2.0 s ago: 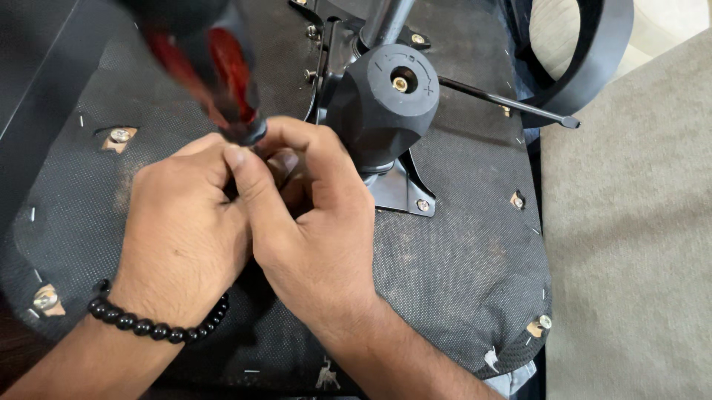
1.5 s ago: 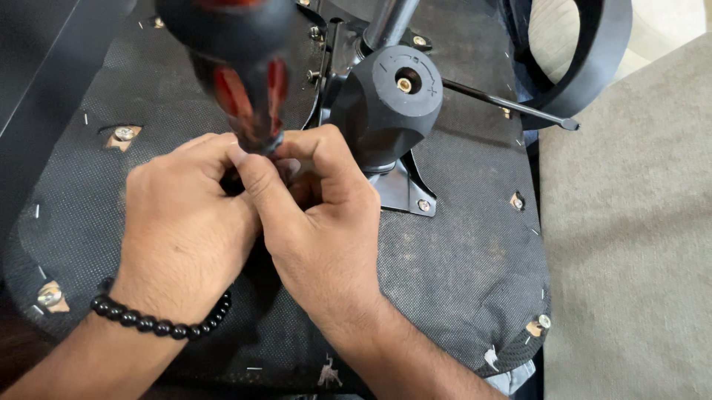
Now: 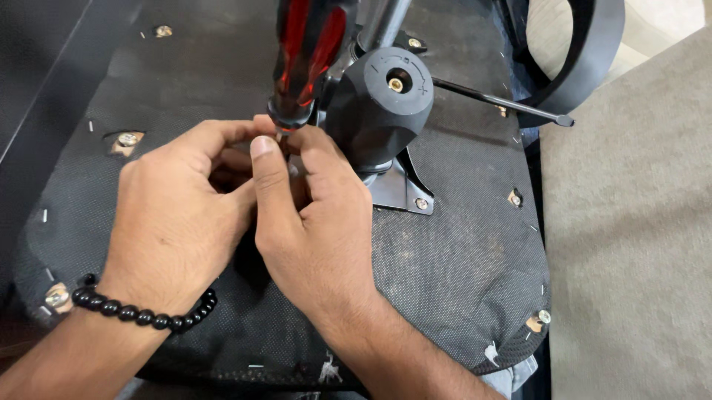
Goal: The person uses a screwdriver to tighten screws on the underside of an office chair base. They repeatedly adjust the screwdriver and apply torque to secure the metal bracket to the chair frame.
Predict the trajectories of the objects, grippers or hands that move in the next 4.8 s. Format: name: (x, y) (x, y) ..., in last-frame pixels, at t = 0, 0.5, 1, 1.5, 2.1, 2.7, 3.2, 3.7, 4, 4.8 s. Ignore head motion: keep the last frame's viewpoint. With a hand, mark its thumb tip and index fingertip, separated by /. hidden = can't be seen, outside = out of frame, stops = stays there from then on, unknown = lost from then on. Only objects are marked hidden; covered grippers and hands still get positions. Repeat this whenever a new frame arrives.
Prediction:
red and black screwdriver: (300, 73) (270, 76) (296, 66) (316, 65) (317, 71) (317, 66) (258, 75) (283, 71) (227, 79) (292, 72)
left hand: (275, 163)/(261, 133) (270, 167)/(257, 138) (274, 170)/(262, 141) (273, 172)/(262, 149) (274, 170)/(262, 150) (275, 163)/(265, 146) (270, 169)/(258, 158) (274, 158)/(260, 135) (265, 162)/(260, 146) (278, 161)/(265, 146)
right hand: (262, 148)/(264, 138) (257, 147)/(270, 142) (268, 145)/(263, 124) (270, 153)/(268, 132) (268, 151)/(265, 133) (276, 152)/(268, 130) (258, 151)/(269, 150) (271, 142)/(265, 126) (248, 152)/(261, 148) (259, 147)/(264, 126)

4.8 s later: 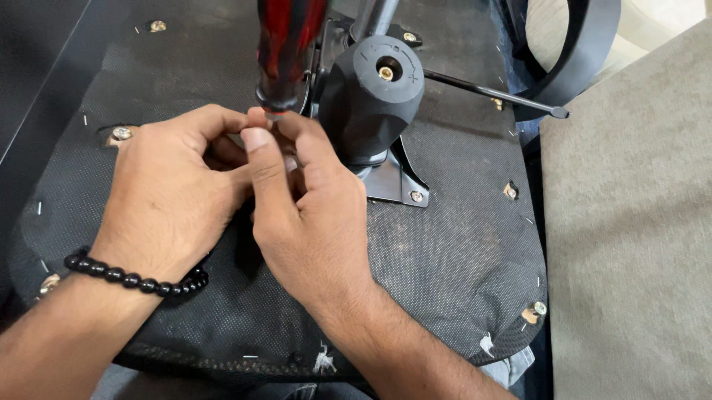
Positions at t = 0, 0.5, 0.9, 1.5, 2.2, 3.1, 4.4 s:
red and black screwdriver: (284, 64) (272, 70) (264, 82) (255, 70) (242, 75) (184, 66) (298, 55)
left hand: (272, 155)/(260, 140) (279, 152)/(267, 97) (264, 156)/(267, 140) (263, 150)/(258, 132) (259, 151)/(259, 144) (257, 156)/(254, 145) (271, 157)/(263, 145)
right hand: (250, 138)/(256, 118) (259, 141)/(257, 120) (244, 145)/(265, 144) (244, 147)/(266, 142) (233, 143)/(260, 135) (236, 153)/(235, 133) (269, 138)/(262, 103)

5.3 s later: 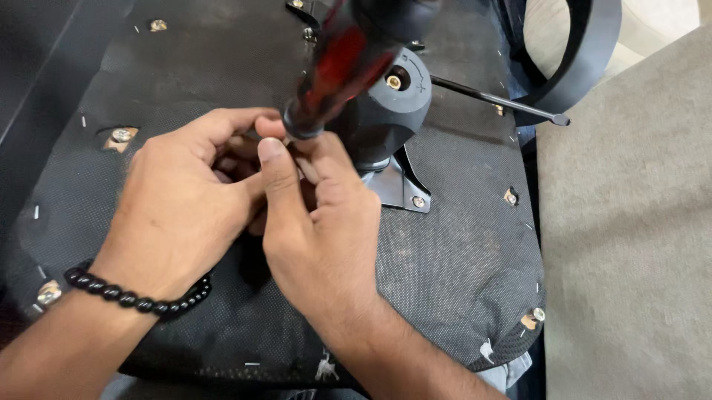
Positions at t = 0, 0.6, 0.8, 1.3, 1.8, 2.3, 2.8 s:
red and black screwdriver: (334, 82) (303, 70) (331, 59) (334, 50) (342, 83) (327, 216) (597, 392)
left hand: (281, 164)/(277, 131) (262, 165)/(261, 142) (267, 168)/(263, 154) (280, 175)/(264, 158) (291, 183)/(285, 162) (299, 194)/(284, 190) (304, 211)/(251, 148)
right hand: (268, 155)/(265, 141) (274, 154)/(264, 128) (268, 143)/(312, 95) (361, 55)/outside (344, 122)/(412, 45) outside/(444, 315) unknown

